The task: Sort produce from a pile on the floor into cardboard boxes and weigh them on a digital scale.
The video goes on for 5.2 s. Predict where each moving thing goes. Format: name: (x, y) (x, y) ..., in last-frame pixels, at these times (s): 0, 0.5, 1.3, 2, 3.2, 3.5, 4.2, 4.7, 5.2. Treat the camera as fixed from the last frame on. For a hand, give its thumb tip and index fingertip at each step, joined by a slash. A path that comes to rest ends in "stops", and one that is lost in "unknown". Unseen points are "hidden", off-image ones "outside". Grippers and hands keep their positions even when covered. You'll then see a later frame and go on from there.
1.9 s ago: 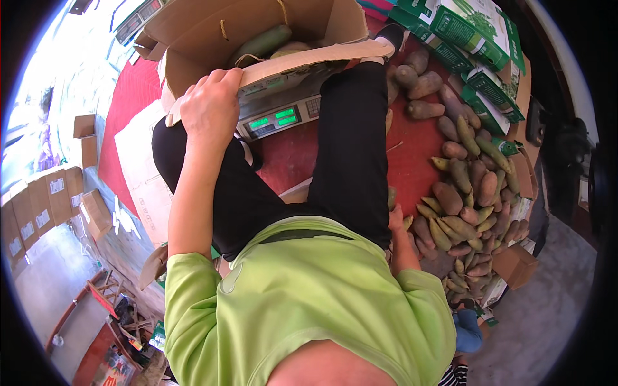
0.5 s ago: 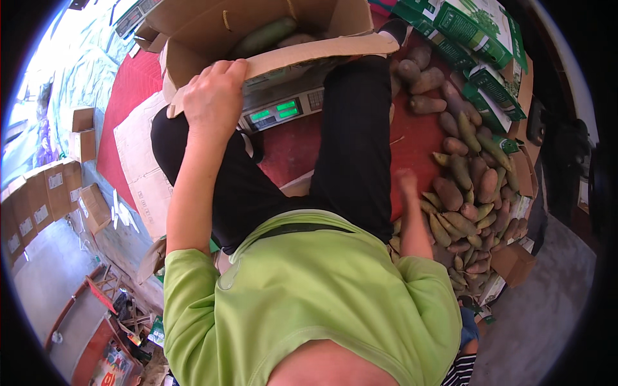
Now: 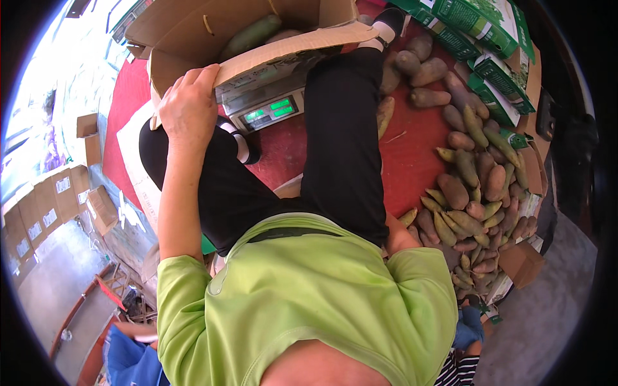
open cardboard produce box with green print: (251, 41) (217, 26) (245, 45) (249, 40) stops
large reddish-brown radish: hidden (375, 156) (375, 156) (463, 59) (300, 30) stops
left hand: (206, 84)/(214, 68) (181, 88)/(191, 70) (203, 86)/(214, 66) (207, 86)/(215, 71) (217, 76)/(211, 52) (202, 70)/(181, 46) (148, 72)/(132, 61) (138, 76)/(143, 78) (167, 81)/(167, 53)
right hand: (339, 179)/(337, 174) (356, 194)/(363, 188) (356, 221)/(363, 221) (476, 66)/(507, 60) (378, 222)/(385, 220) (376, 238)/(381, 228) (402, 156)/(407, 150) outside outside

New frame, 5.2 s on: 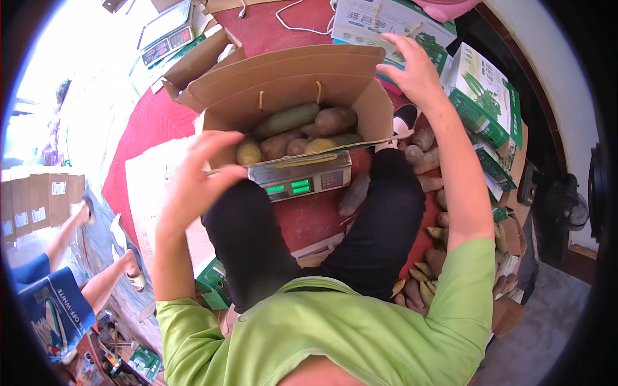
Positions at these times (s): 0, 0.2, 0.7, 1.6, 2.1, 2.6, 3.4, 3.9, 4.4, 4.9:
open cardboard produce box with green print: (295, 118) (296, 116) (246, 121) (177, 274) (167, 272) (166, 287) stops
green and white cardboard produce box: (485, 96) (485, 96) (485, 96) (485, 96) (485, 96) (485, 96) (485, 96) (485, 96) (487, 107) (493, 159)
left hand: (237, 167)/(239, 135) (261, 164)/(253, 163) (177, 184)/(174, 184) (155, 304)/(155, 303) (188, 290)/(183, 280) (213, 219)/(202, 207) (219, 255)/(211, 246) (193, 210)/(191, 204) (192, 191)/(192, 184) (194, 180)/(196, 171)
right hand: (383, 64)/(389, 38) (358, 63)/(356, 51) (262, 39)/(265, 29) (162, 239)/(163, 239) (175, 228)/(172, 221) (270, 152)/(263, 136) (463, 152)/(467, 147) (480, 136)/(485, 139) (504, 134)/(504, 135) (549, 149)/(546, 150)

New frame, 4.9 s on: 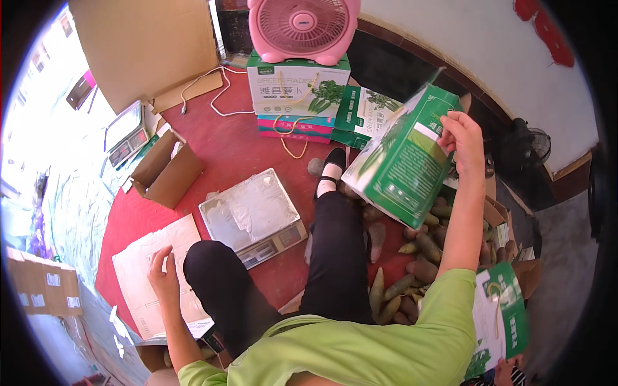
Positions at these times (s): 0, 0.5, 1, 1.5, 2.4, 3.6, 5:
green and white cardboard produce box: (406, 156) (278, 118) (234, 198) (244, 202) (243, 201) (233, 200) (245, 199)
tapered green radish: (377, 292) (377, 292) (377, 292) (377, 292) (376, 287) (245, 202) hidden
left hand: (169, 255)/(169, 248) (170, 240)/(160, 220) (191, 233)/(178, 202) (222, 235)/(225, 226) (217, 242)/(226, 226) (223, 241)/(227, 231) (199, 229)/(192, 225)
right hand: (445, 114)/(444, 117) (341, 129)/(340, 110) (310, 183)/(304, 173) (347, 183)/(345, 174) (363, 306)/(378, 303) (273, 197)/(257, 177) (297, 173)/(289, 166)

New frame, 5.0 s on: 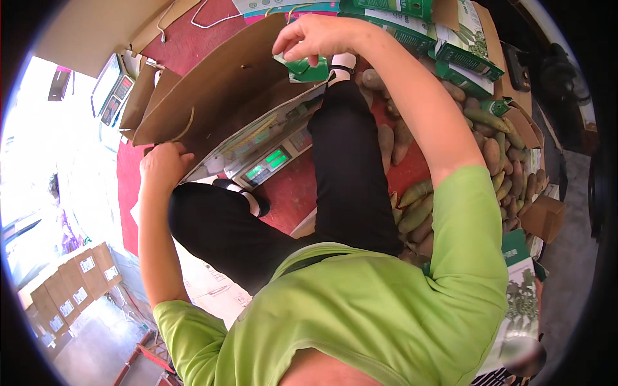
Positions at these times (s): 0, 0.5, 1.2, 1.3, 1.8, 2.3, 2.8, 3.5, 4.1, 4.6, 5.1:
plump green radish: (416, 215) (416, 215) (416, 215) (416, 215) (416, 215) (416, 215) (422, 197) (423, 95) (220, 117) (229, 129) hidden
left hand: (187, 158)/(180, 155) (173, 174)/(153, 163) (177, 175)/(143, 151) (178, 173)/(145, 148) (179, 164)/(156, 145) (183, 171)/(154, 150) (186, 171)/(156, 149) (192, 171)/(159, 148) (194, 168)/(163, 146) (190, 166)/(162, 147) (185, 164)/(157, 147)
right hand: (291, 61)/(280, 54) (301, 84)/(297, 76) (349, 70)/(339, 43) (355, 73)/(349, 47) (399, 170)/(401, 163) (390, 199)/(390, 197) (397, 191)/(397, 191) (478, 98)/(481, 94) (226, 92)/(220, 89) (396, 87)/(394, 81) (410, 197)/(424, 196)

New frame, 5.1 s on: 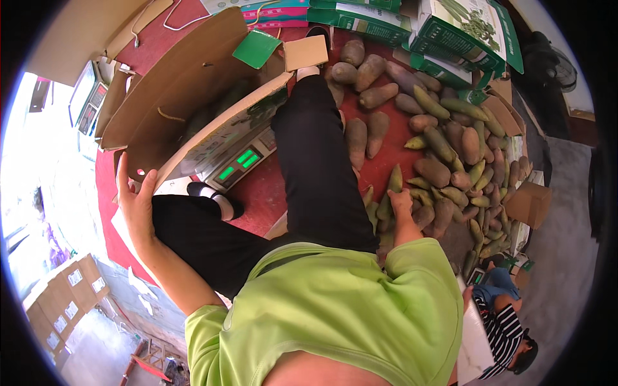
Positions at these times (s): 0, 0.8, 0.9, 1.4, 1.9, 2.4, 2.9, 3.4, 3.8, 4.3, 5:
green and white cardboard produce box: (198, 108) (196, 102) (194, 103) (192, 106) (191, 108) (199, 106) (201, 104) (192, 107) (189, 109) (185, 113) (192, 106)
long green radish: (394, 185) (387, 151) (390, 128) (170, 34) (211, 108) hidden hidden hidden hidden hidden hidden
thick green radish: hidden (387, 211) (387, 211) (387, 211) (387, 211) (387, 211) (390, 202) (391, 198) (388, 111) (222, 47) (225, 100)
right hand: (389, 191)/(403, 190) (384, 159)/(393, 146) (388, 141)/(397, 120) (240, 48)/outside (233, 61)/(210, 42) (376, 157)/(380, 145) (366, 214)/(378, 199) (364, 201)/(371, 183) (400, 122)/(416, 95) (235, 59)/(225, 1) (348, 61)/(345, 51)

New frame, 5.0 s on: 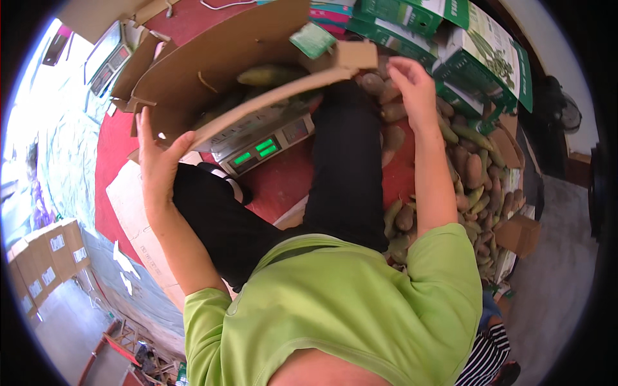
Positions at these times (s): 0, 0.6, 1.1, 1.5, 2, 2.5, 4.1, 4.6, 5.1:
oval reddish-brown radish: hidden (404, 218) (404, 218) (403, 215) (403, 211) (427, 84) hidden hidden hidden
left hand: (191, 134)/(151, 110) (184, 130)/(145, 108) (179, 128)/(144, 113) (184, 130)/(145, 110) (186, 132)/(147, 111) (191, 129)/(150, 106) (171, 127)/(139, 112) (180, 125)/(143, 110) (177, 129)/(146, 109)
right hand: (390, 72)/(388, 63) (374, 210)/(377, 205) (381, 199)/(389, 189) (395, 223)/(405, 208) (407, 200)/(412, 198) (453, 100)/(447, 78) (364, 190)/(368, 174) (345, 185)/(344, 167) (356, 179)/(363, 168)

